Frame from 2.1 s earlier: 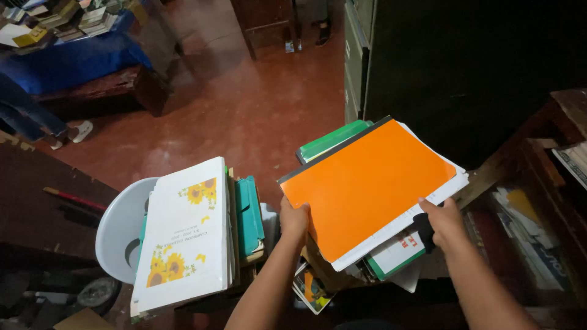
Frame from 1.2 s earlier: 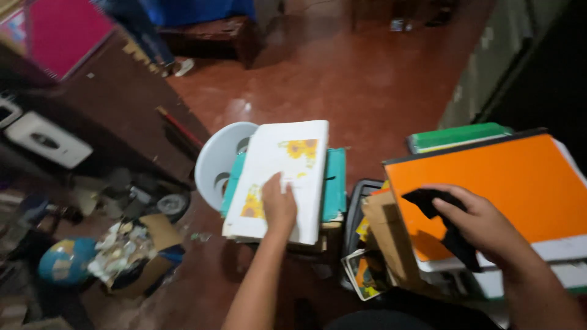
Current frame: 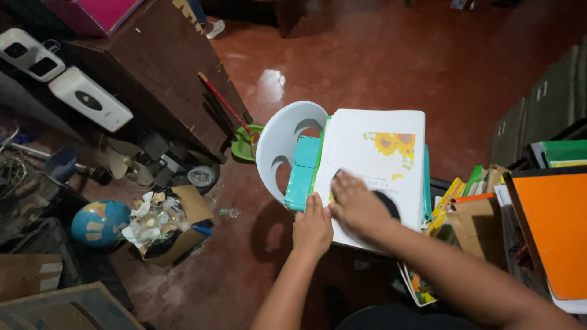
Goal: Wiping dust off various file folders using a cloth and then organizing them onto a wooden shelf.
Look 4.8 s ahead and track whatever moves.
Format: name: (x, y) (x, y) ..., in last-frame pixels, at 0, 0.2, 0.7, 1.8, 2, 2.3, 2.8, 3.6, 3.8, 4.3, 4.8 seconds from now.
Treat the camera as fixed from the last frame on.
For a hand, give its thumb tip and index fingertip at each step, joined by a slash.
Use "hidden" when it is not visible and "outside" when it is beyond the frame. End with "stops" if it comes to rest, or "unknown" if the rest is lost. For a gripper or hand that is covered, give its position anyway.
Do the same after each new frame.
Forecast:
black cloth: (374, 198) (371, 200) (406, 194) (362, 178) (367, 152) (390, 133) (399, 177) (400, 188) (392, 208) (421, 161) (431, 222)
left hand: (328, 211)/(315, 196) (329, 214)/(314, 196) (327, 210)/(319, 194) (327, 207)/(314, 193) (327, 208)/(315, 190) (325, 207)/(316, 190) (325, 206)/(315, 190) (336, 216)/(319, 195) (336, 218)/(332, 197) (374, 254)/(381, 208) (379, 247)/(377, 202)
right hand: (329, 205)/(333, 182) (332, 209)/(330, 192) (372, 193)/(380, 170) (329, 186)/(320, 166) (334, 153)/(328, 138) (361, 123)/(363, 109) (367, 180)/(373, 159) (365, 195)/(363, 172) (357, 223)/(350, 197) (416, 174)/(421, 155) (434, 179)/(418, 194)

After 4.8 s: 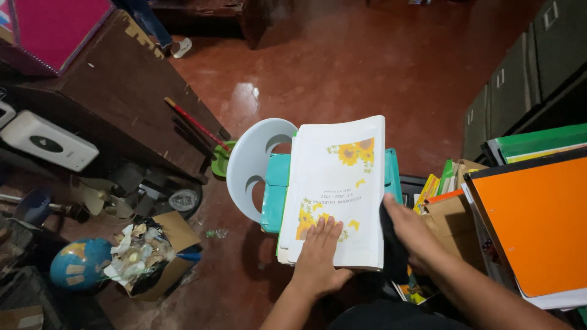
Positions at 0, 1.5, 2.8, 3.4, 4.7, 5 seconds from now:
black cloth: (393, 240) (407, 239) (360, 190) (348, 165) (310, 244) (296, 218)
white folder with sunflower cover: (336, 192) (332, 196) (323, 204) (326, 208) (332, 204) (333, 206)
left hand: (347, 269)/(340, 224) (296, 230)/(299, 224) (279, 240)/(295, 234) (297, 247)/(293, 240) (285, 255)/(274, 246) (285, 256)/(275, 248)
right hand: (390, 197)/(380, 211) (380, 209)/(387, 220) (366, 163)/(353, 157) (345, 176)/(341, 154) (300, 275)/(286, 250) (279, 243)/(266, 224)

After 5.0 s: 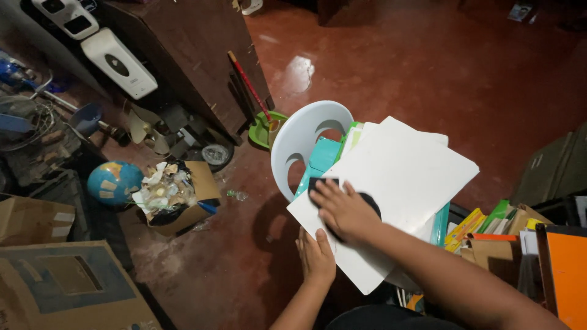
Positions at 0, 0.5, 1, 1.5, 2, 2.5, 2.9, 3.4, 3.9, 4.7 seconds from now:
black cloth: (347, 200) (349, 208) (424, 152) (400, 214) (442, 173) (376, 191) (430, 152) (361, 206) (443, 178) (504, 193)
white folder with sunflower cover: (383, 200) (383, 202) (379, 206) (379, 203) (377, 204) (384, 205) (381, 204) (385, 202) (381, 200) (390, 188)
left hand: (321, 233)/(310, 222) (322, 236)/(313, 228) (321, 236)/(311, 228) (322, 235)/(313, 227) (322, 234)/(314, 228) (322, 238)/(313, 228) (323, 236)/(313, 226) (324, 235)/(315, 227) (344, 248)/(339, 225) (349, 247)/(358, 243)
right hand: (323, 218)/(314, 196) (324, 227)/(315, 203) (398, 144)/(404, 129) (372, 222)/(383, 198) (411, 173)/(428, 155) (349, 203)/(343, 180) (400, 145)/(412, 129) (339, 225)/(326, 204) (441, 187)/(434, 177) (527, 179)/(521, 161)

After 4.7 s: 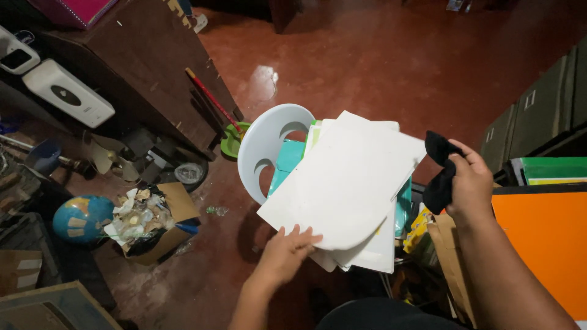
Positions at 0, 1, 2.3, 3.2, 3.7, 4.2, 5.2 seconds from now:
black cloth: (440, 172) (389, 171) (416, 168) (385, 150) (353, 165) (403, 140) (398, 150)
white folder with sunflower cover: (343, 183) (325, 190) (337, 199) stops
left hand: (312, 246)/(321, 240) (242, 198)/(248, 196) (320, 235)/(297, 212) (328, 242)/(303, 218) (328, 243)/(304, 219) (327, 240)/(302, 217) (293, 242)/(269, 228)
right hand: (456, 157)/(450, 142) (367, 180)/(362, 170) (424, 148)/(409, 129) (342, 144)/(348, 129) (314, 178)/(305, 162) (413, 105)/(411, 128) (375, 133)/(376, 132)

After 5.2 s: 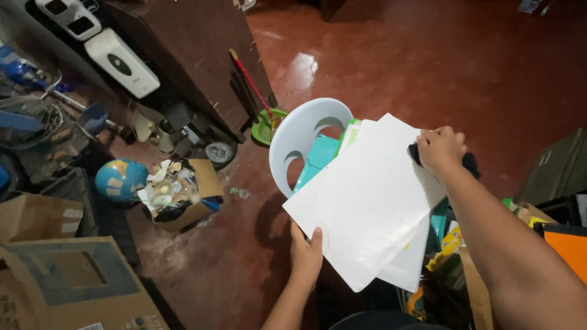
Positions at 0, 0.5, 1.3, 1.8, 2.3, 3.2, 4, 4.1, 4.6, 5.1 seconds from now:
black cloth: (444, 159) (379, 199) (361, 188) (313, 192) (401, 145) (401, 188) (391, 187) (391, 188) (396, 190) (411, 201)
white folder with sunflower cover: (369, 200) (376, 200) (374, 199) (377, 198) (374, 198) (374, 195) (341, 185) (329, 183) (301, 174) (273, 174)
left hand: (317, 235)/(295, 216) (324, 236)/(291, 218) (325, 232)/(293, 216) (329, 235)/(295, 219) (328, 234)/(293, 216) (324, 207)/(316, 205) (294, 191)/(283, 182) (285, 189)/(272, 175) (267, 182)/(259, 179) (240, 189)/(241, 173)
right hand: (421, 137)/(422, 136) (328, 204)/(331, 197) (376, 194)/(369, 185) (318, 214)/(309, 193) (391, 160)/(393, 145) (393, 206)/(390, 190) (386, 205)/(380, 189) (387, 206)/(380, 191) (386, 209)/(380, 186) (368, 191)/(371, 187)

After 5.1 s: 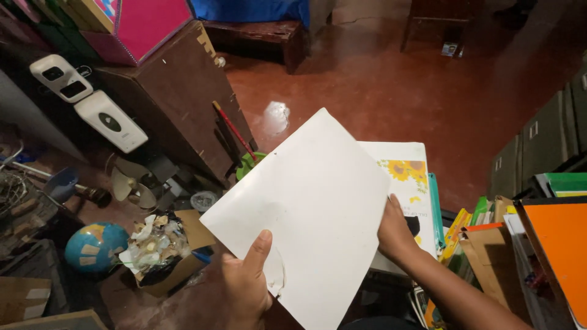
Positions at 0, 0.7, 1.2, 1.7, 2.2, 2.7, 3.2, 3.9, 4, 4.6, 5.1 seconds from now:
white folder with sunflower cover: (301, 218) (310, 214) (321, 201) (406, 196) (549, 250) (576, 258) (579, 251) outside outside stops
left hand: (264, 239)/(261, 224) (265, 240)/(253, 216) (286, 263)/(289, 262) (356, 237)/(354, 230) (490, 248)/(479, 222) (513, 249)/(480, 216) (544, 253)/(505, 214) (502, 241)/(483, 208) (493, 242)/(474, 210) (371, 243)/(354, 227) (355, 237)/(330, 220)
right hand: (368, 223)/(369, 219) (397, 200)/(363, 198) (402, 208)/(392, 200) (507, 220)/(507, 192) outside outside outside outside outside (565, 256)/(542, 237) (440, 258)/(421, 245)

